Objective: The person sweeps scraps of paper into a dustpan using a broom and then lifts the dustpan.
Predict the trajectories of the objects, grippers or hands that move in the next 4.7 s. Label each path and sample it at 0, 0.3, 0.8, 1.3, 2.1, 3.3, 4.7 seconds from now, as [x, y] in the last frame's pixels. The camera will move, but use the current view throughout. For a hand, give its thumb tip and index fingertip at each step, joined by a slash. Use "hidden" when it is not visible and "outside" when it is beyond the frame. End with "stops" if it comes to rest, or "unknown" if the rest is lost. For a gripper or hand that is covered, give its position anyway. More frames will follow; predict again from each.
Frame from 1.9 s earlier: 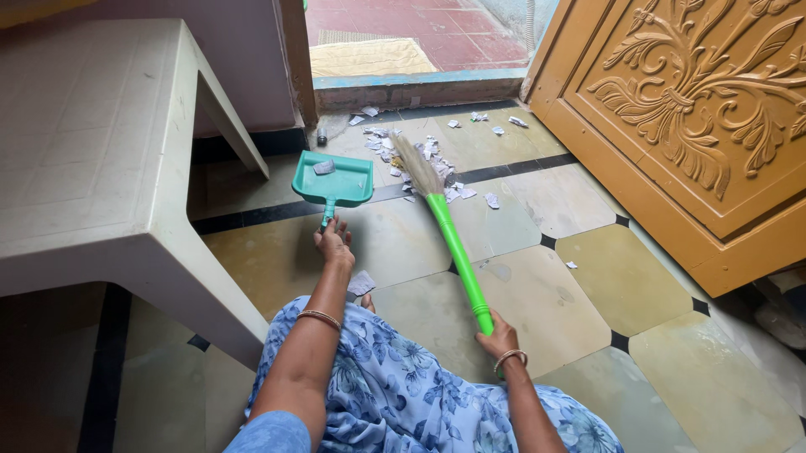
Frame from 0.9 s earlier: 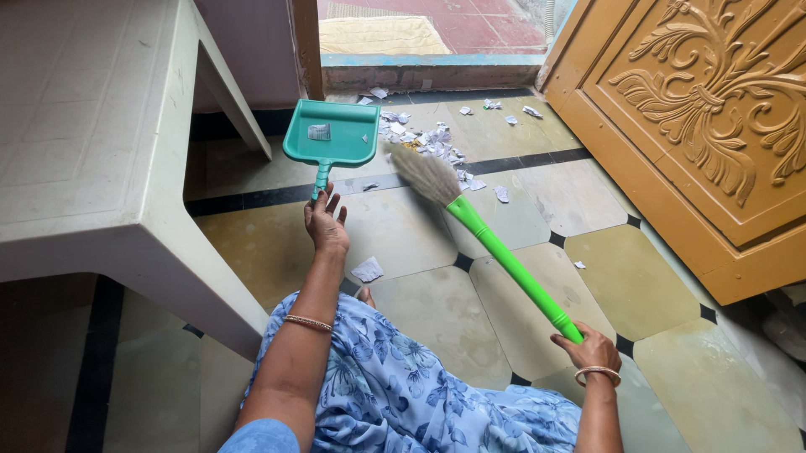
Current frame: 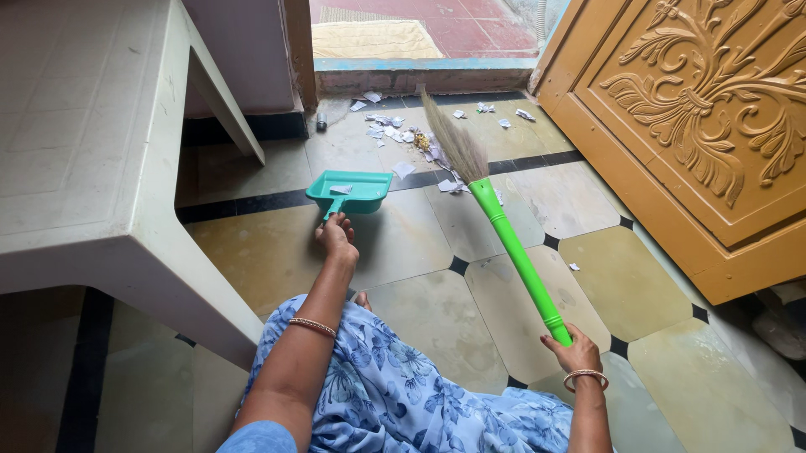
green-handled grass broom: [497, 220] [474, 237] [426, 181] [493, 227] [481, 227] [516, 227] [479, 220]
teal plastic dustpan: [349, 194] [336, 183] [373, 201] [382, 197] [395, 191] stops
pile of paper scraps: [428, 148] [432, 150] [431, 138] [448, 149] [454, 144] [474, 147] [458, 144]
folded white paper scrap: [340, 189] [323, 179] [363, 195] [375, 191] [390, 186] stops
left hand: [335, 214]/[332, 216] [341, 214]/[334, 219] [362, 222]/[358, 222] [366, 222]/[370, 229] [377, 211]/[364, 220] [380, 219]/[361, 227] [373, 222]/[354, 225]
right hand: [541, 336]/[559, 326] [531, 340]/[547, 331] [461, 257]/[473, 252] [499, 308]/[502, 310] [476, 307]/[488, 292] [498, 295]/[516, 278] [473, 295]/[489, 272]

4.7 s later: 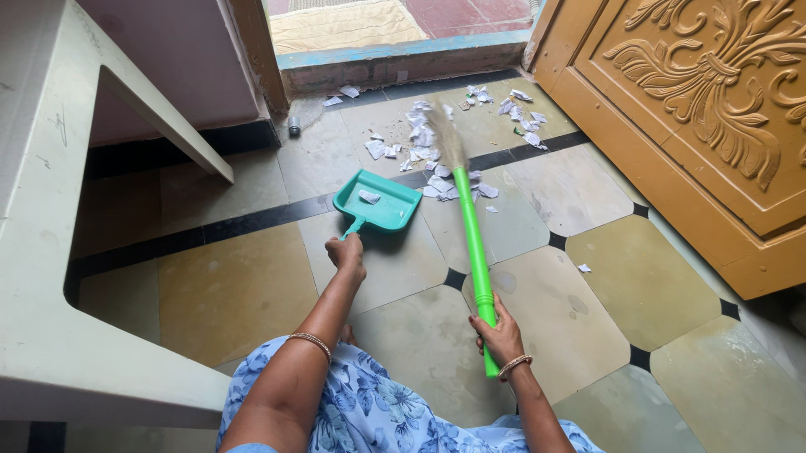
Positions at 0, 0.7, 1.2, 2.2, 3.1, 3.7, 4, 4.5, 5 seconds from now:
green-handled grass broom: [471, 230] [436, 239] [521, 293] [631, 296] [535, 212] [506, 181] [495, 169] [418, 153] [359, 167]
teal plastic dustpan: [375, 203] [371, 202] [367, 204] [366, 205] [363, 204] [360, 204] stops
pile of paper scraps: [441, 145] [459, 143] [455, 137] [441, 131] [441, 131] [432, 121] [439, 121] [445, 131] [432, 130]
folded white paper scrap: [368, 196] [367, 195] [362, 196] [358, 196] [355, 198] stops
right hand: [470, 318]/[487, 288] [460, 336]/[473, 296] [611, 424]/[611, 361] [654, 437]/[689, 385] [519, 278]/[530, 271] [518, 260]/[537, 228] [496, 226]/[506, 212] [456, 223]/[463, 186] [372, 223]/[389, 191]

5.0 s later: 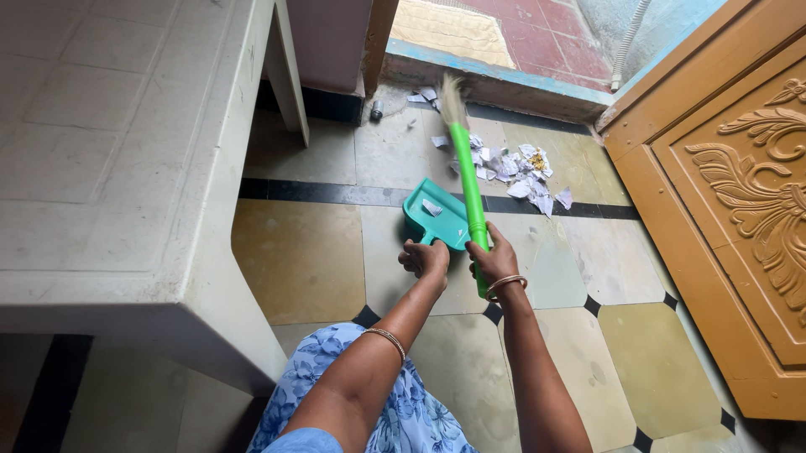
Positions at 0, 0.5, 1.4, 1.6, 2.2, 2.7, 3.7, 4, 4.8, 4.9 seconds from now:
green-handled grass broom: [470, 186] [456, 232] [577, 361] [576, 355] [604, 384] [717, 406] [502, 442] [530, 409] [444, 319] [470, 302]
teal plastic dustpan: [438, 216] [435, 215] [448, 236] [448, 236] [448, 236] [448, 236] [426, 149] [422, 158] [426, 139] [422, 151]
folded white paper scrap: [431, 208] [430, 205] [438, 226] [438, 226] [438, 226] [438, 226] [412, 137] [410, 145] [415, 128] [409, 140]
left hand: [435, 246]/[409, 244] [431, 244]/[412, 245] [379, 358]/[378, 337] [389, 350]/[388, 338] [418, 309]/[409, 297] [421, 271]/[413, 279] [417, 202]/[418, 205] [411, 203]/[412, 205] stops
right hand: [466, 244]/[486, 218] [466, 327]/[487, 288] [541, 452]/[555, 447] [536, 446]/[550, 444] [556, 451]/outside outside outside outside/[685, 451] [523, 432]/[543, 428] [521, 423]/[539, 419]

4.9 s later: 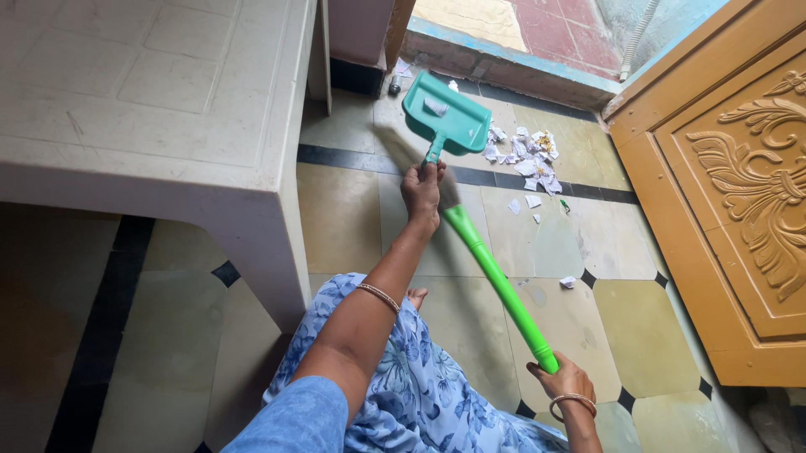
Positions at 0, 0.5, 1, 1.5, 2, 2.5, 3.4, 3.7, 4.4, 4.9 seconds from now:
green-handled grass broom: [484, 260] [483, 178] [454, 151] [540, 248] [520, 304] [551, 266] [630, 297] [592, 270] [542, 229] [519, 214]
teal plastic dustpan: [447, 116] [424, 162] [431, 172] [443, 173] [443, 173] [443, 173] [443, 173] [443, 173] [446, 174] [453, 175]
pile of paper scraps: [526, 155] [526, 155] [526, 155] [522, 137] [536, 150] [522, 135] [516, 117] [516, 117] [513, 119] [502, 116]
folded white paper scrap: [435, 107] [412, 152] [426, 162] [436, 165] [436, 165] [436, 165] [436, 165] [436, 165] [440, 166] [449, 166]
left hand: [431, 161]/[433, 164] [428, 182]/[423, 188] [426, 202]/[419, 204] [442, 205]/[426, 207] [441, 220]/[427, 219] [446, 220]/[430, 219] [454, 215]/[447, 209] [450, 215]/[441, 207] [430, 201]/[405, 207] [440, 209]/[424, 212]
right hand: [527, 365]/[544, 363] [491, 266]/[500, 258] [455, 213]/[459, 215] [537, 333]/[529, 336] [496, 375]/[490, 363] [530, 323]/[533, 322] [599, 357]/[628, 338] [581, 350]/[605, 326] [523, 312]/[544, 287] [511, 300]/[528, 272]

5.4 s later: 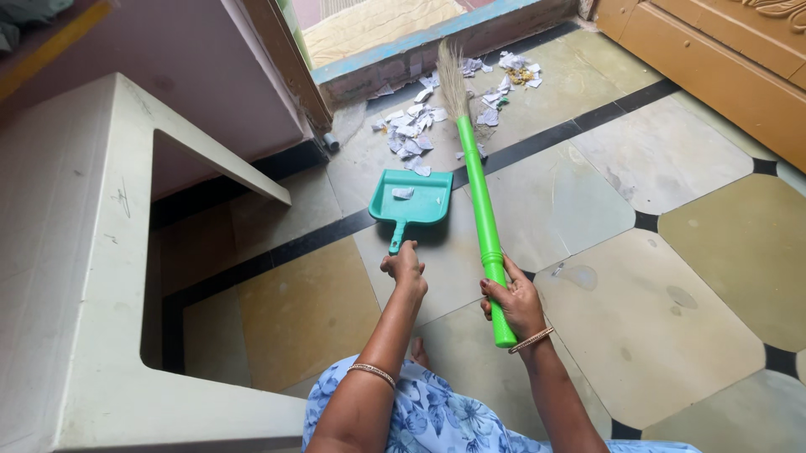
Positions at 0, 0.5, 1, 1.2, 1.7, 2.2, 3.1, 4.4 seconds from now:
green-handled grass broom: [479, 189] [526, 191] [519, 201] [517, 197] [524, 191] [517, 225] [535, 215] [537, 214]
pile of paper scraps: [428, 111] [415, 116] [427, 127] [423, 128] [424, 122] [432, 123] [421, 130] [438, 121]
left hand: [414, 242]/[394, 256] [406, 247]/[394, 255] [403, 251]/[393, 258] [403, 249]/[396, 256] [394, 242]/[388, 250] [395, 237]/[391, 246] [393, 237]/[390, 244] [400, 239]/[399, 247]
right hand: [484, 283]/[495, 251] [515, 274]/[533, 243] [513, 288]/[541, 252] [512, 288]/[532, 250] [541, 278]/[555, 233] [574, 316]/[576, 257] [581, 317]/[592, 260] [566, 306]/[579, 258]

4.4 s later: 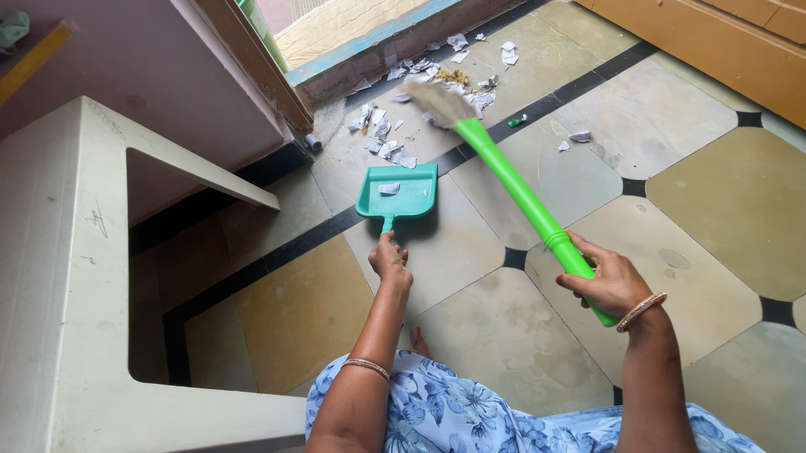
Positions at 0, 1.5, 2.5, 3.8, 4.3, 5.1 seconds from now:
green-handled grass broom: [519, 193] outside [783, 300] [611, 233] [549, 201] [470, 212]
left hand: [390, 232]/[390, 240] [407, 232]/[405, 243] [405, 239]/[408, 250] [404, 243]/[393, 257] [399, 232]/[399, 245] [400, 233]/[407, 239]
right hand: [556, 280]/[565, 232] outside [736, 381]/[750, 383] [603, 349]/[617, 316] [574, 313]/[582, 267] [511, 313]/[517, 269]

